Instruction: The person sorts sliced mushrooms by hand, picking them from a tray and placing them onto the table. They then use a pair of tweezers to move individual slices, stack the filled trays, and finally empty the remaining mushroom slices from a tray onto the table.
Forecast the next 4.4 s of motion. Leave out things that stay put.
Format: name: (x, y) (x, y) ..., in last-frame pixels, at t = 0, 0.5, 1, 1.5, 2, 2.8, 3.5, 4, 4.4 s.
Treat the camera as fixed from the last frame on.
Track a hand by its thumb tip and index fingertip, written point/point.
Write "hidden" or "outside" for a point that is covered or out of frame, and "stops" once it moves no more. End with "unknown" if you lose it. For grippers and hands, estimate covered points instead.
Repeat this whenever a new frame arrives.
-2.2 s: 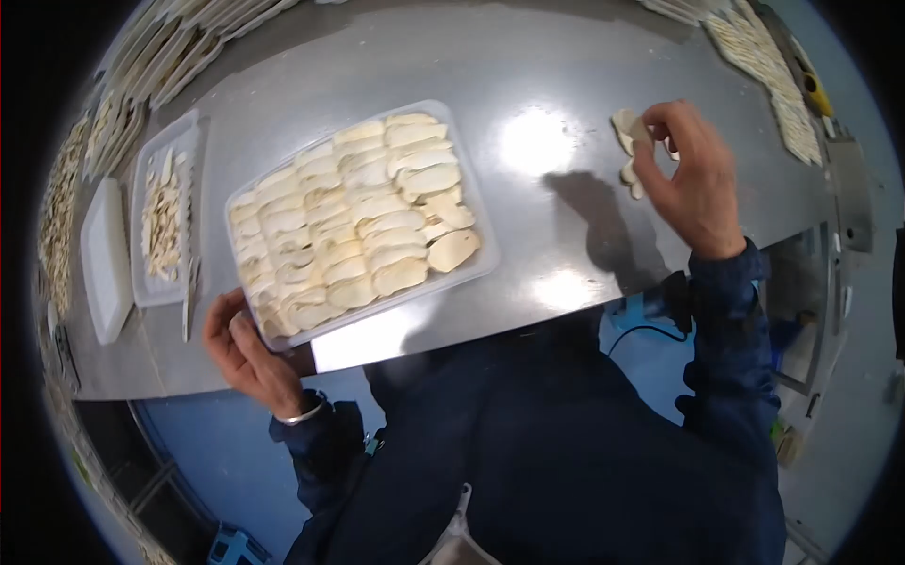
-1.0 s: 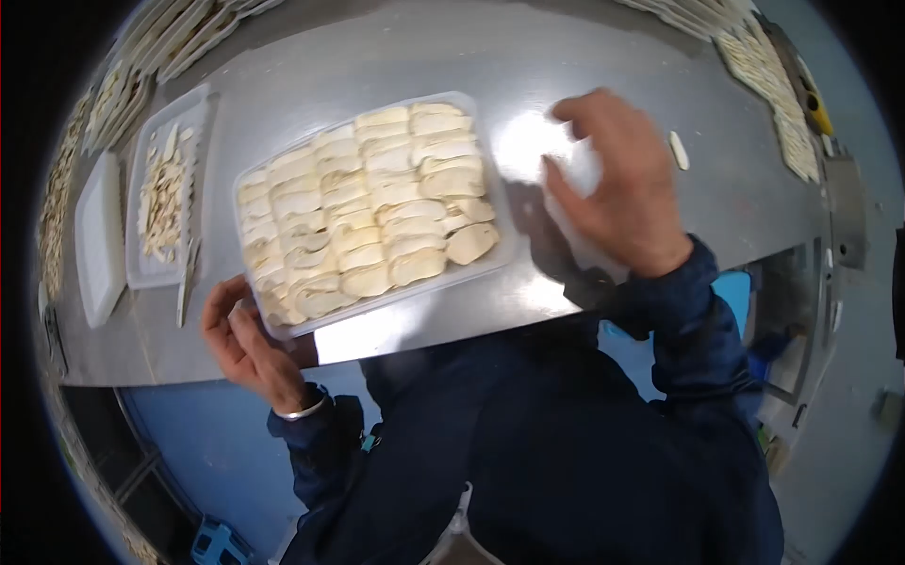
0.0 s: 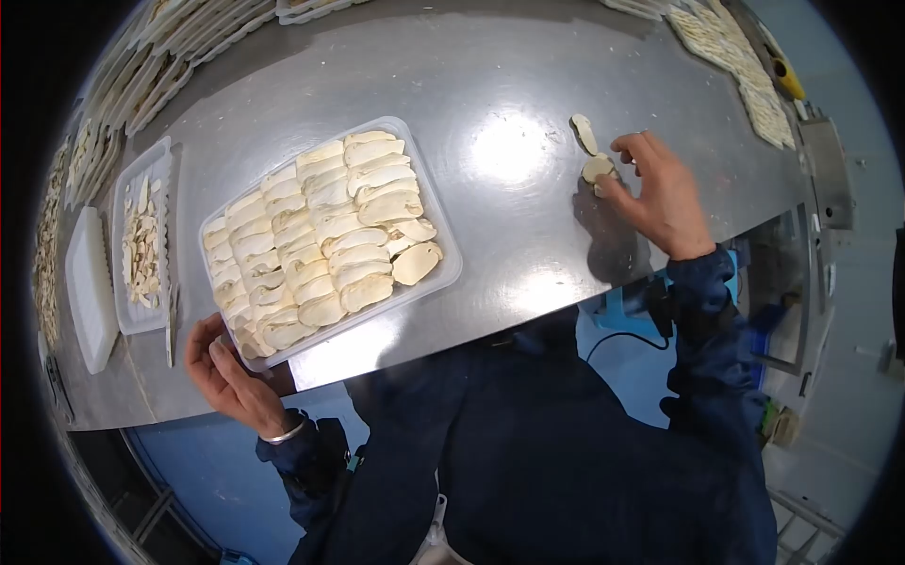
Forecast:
mushroom slice: (597, 168) (624, 163) (618, 163) (604, 152) stops
mushroom slice: (602, 188) (602, 188) (602, 188) (593, 173) (567, 187) (400, 223) (398, 224) (398, 224) hidden
mushroom slice: (584, 133) (584, 133) (584, 133) (584, 133) (584, 133) (584, 133) (576, 129) (545, 133) (402, 241)
right hand: (611, 176)/(622, 157) (656, 147)/(653, 141) (617, 184)/(634, 181) (610, 186)/(612, 179) (587, 199)/(591, 182) (423, 234)/(420, 213) (578, 126)/(598, 120) (547, 151)/(560, 138) (422, 255)/(414, 232)

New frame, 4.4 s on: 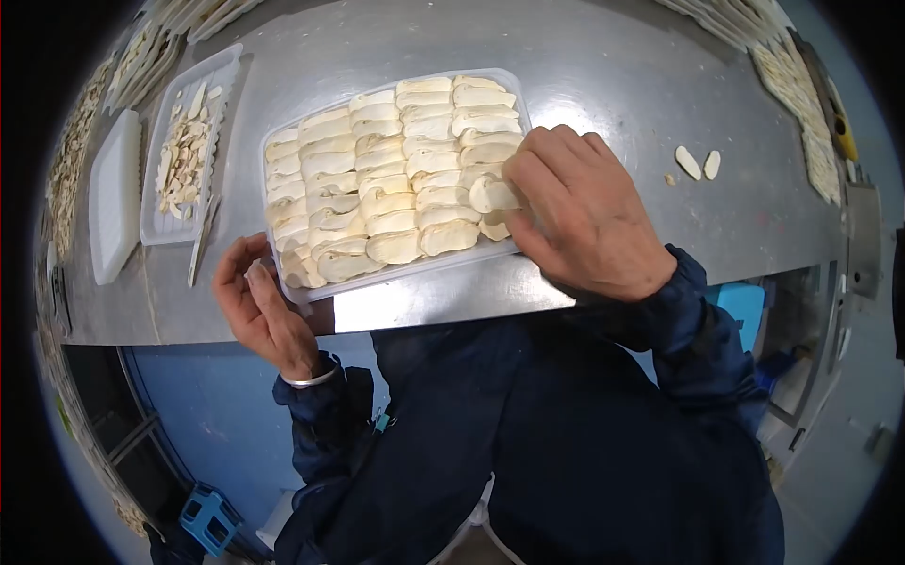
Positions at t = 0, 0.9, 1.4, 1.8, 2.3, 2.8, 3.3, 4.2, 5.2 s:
metal tweezers: (202, 242) (202, 242) (202, 242) (202, 242) (202, 242) (202, 242) (202, 242) (207, 248) (461, 291)
mushroom slice: (713, 164) (712, 163) (715, 165) (717, 166) (559, 206) (517, 206) (619, 151) (638, 151) (637, 155)
left hand: (251, 268)/(241, 241) (250, 267)/(243, 240) (249, 268)/(242, 241) (250, 268)/(242, 241) (252, 267)/(239, 239) (250, 269)/(242, 240) (251, 267)/(241, 241) (201, 290)/(197, 288) (471, 406)/(437, 384)
right hand: (527, 212)/(529, 185) (723, 167)/(735, 180) (728, 169)/(718, 146) (727, 183)/(732, 173) (600, 221)/(600, 188) (551, 220)/(552, 191) (649, 183)/(653, 162) (652, 178)/(651, 160) (482, 319)/(441, 291)

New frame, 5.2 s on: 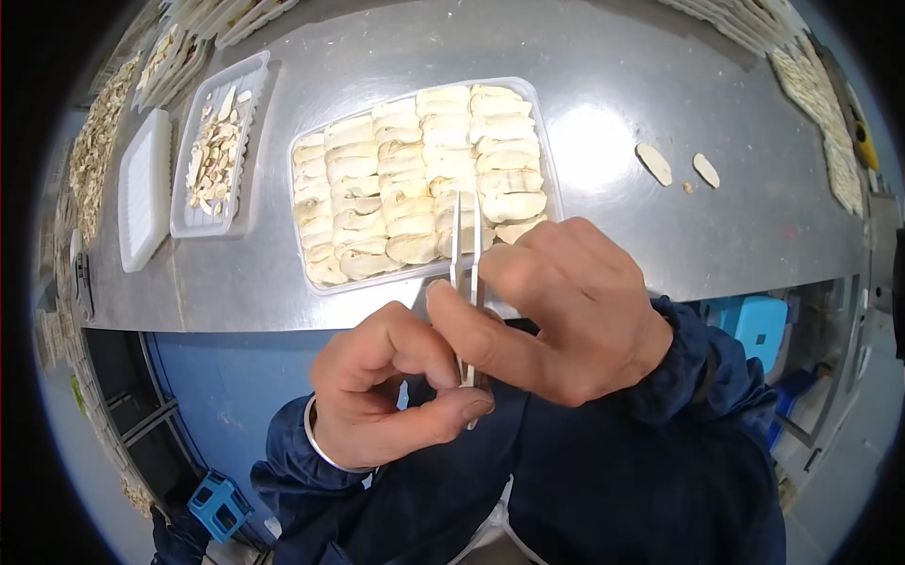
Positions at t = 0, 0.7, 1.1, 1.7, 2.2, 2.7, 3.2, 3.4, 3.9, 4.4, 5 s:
metal tweezers: (465, 290) (636, 226) (577, 289) (557, 282) (625, 273) (733, 108) (723, 115) stops
mushroom slice: (513, 206) (513, 206) (513, 206) (516, 204) (578, 163) (618, 106) (617, 103) (619, 102) (507, 196) stops
left hand: (470, 400)/(439, 376) (230, 266)/(232, 255) (236, 264)/(238, 251) stops
right hand: (487, 318)/(445, 289) (623, 230)/(607, 216) (568, 279)/(555, 252) (552, 280)/(538, 254) (612, 252)/(602, 222) (739, 127)/(738, 111) (636, 112)/(638, 99) (632, 118)/(640, 105) (539, 214)/(539, 193) (619, 168)/(625, 140) (663, 177)/(675, 164)

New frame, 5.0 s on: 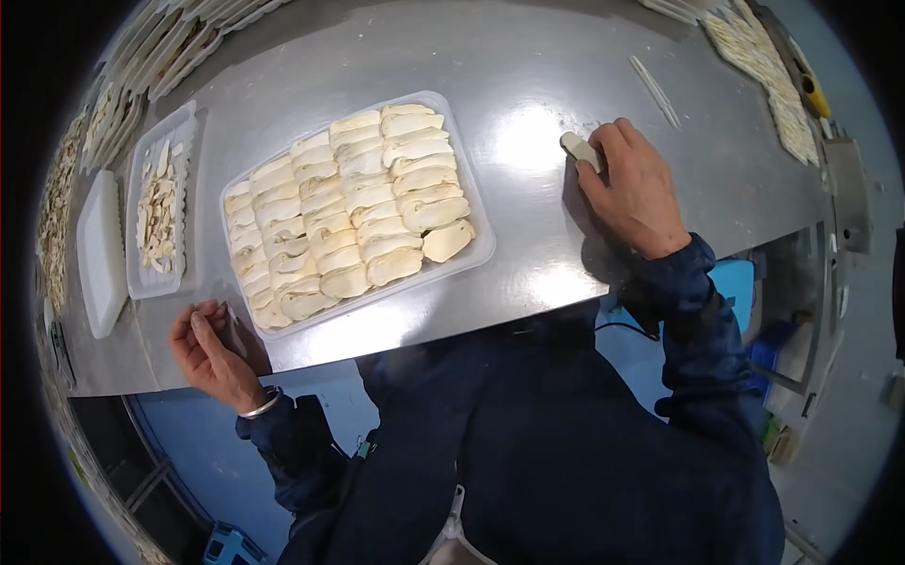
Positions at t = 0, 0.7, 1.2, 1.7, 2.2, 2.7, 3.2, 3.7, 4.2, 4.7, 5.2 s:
plastic tray of neatly arranged mushroom slices: (352, 212) (352, 212) (352, 212) (352, 212) (352, 212) (352, 212) (351, 215) (361, 215) (601, 132) (761, 163) (775, 161)
mushroom slice: (581, 151) (436, 227) (440, 229) (440, 229) (440, 229) (440, 229) hidden hidden hidden hidden hidden
mushroom slice: (635, 148) (635, 148) (635, 148) (634, 148) (427, 254) (429, 253) (429, 253) (429, 253) hidden hidden hidden
right hand: (590, 164)/(602, 149) (466, 241)/(459, 220) (625, 146)/(634, 119) (639, 159)/(649, 146) (465, 268)/(456, 242) (516, 186)/(506, 150) (434, 81)/(427, 99) (446, 99)/(437, 111) (714, 161)/(700, 154) (785, 230)/(780, 223) (785, 220)/(781, 219)

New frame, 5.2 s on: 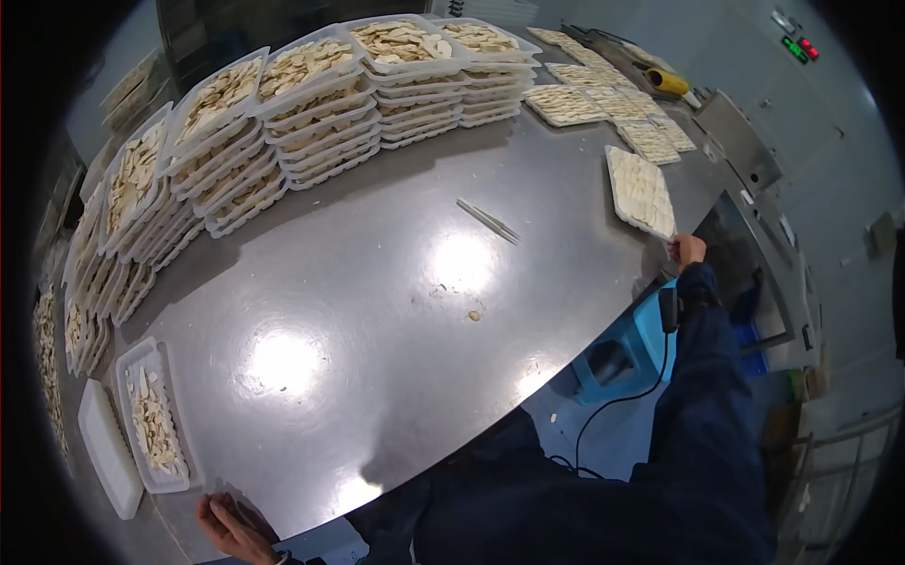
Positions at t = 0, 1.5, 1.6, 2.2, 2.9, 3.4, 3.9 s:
plastic tray of neatly arranged mushroom slices: (641, 192) (588, 135) (586, 132) (568, 112) (544, 112) stops
right hand: (676, 235)/(672, 236) (592, 159)/(588, 161) (589, 155)/(584, 156) (571, 132)/(565, 134) (518, 74)/(521, 84) (448, 322)/(441, 312) (478, 364)/(474, 361)

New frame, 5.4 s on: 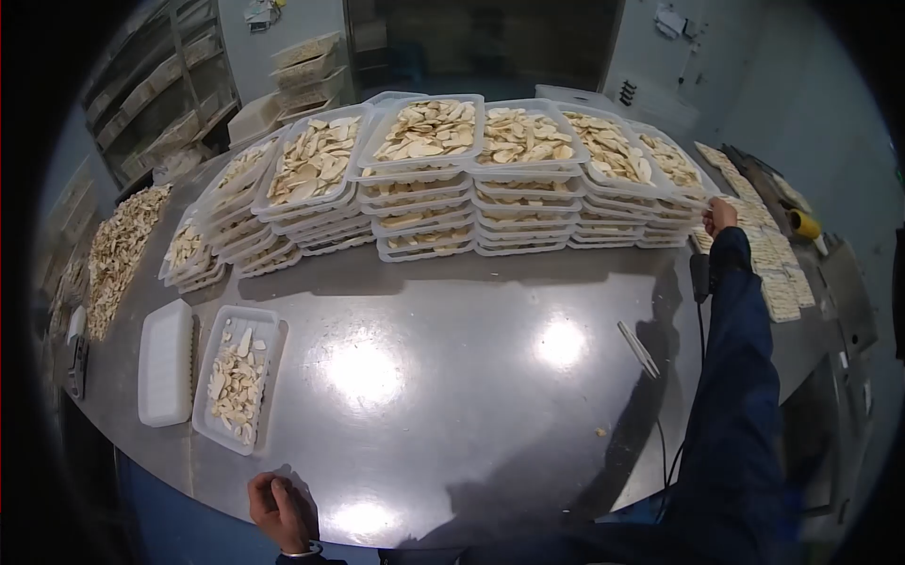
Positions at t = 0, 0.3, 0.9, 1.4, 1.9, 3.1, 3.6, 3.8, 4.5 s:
clear plastic tray for loose slices: (670, 161) (676, 164) (741, 237) (501, 433) (425, 467) (407, 439) (422, 417) (456, 366) (526, 278)
plastic tray of loose mushroom slices: (667, 181) (673, 183) (736, 247) (498, 445) (424, 482) (641, 377) stops
pile of loose mushroom slices: (670, 160) (674, 161) (742, 237) (496, 445) (421, 474) (407, 439) (411, 438) (436, 400) (452, 409)
left hand: (274, 480)/(274, 477) (275, 481)/(277, 479) (273, 481)/(275, 477) (279, 482)/(278, 472) (327, 486)/(325, 489) (327, 484)/(323, 485) (341, 466)/(338, 456) (347, 461)/(340, 433) (327, 486)/(312, 455)
right hand: (710, 197)/(705, 203) (717, 204)/(711, 207) (785, 293)/(781, 296) (613, 414)/(602, 410) (525, 426)/(518, 424) (709, 403)/(717, 385) (537, 419)/(538, 415) (558, 386)/(564, 386) (628, 340)/(631, 330)

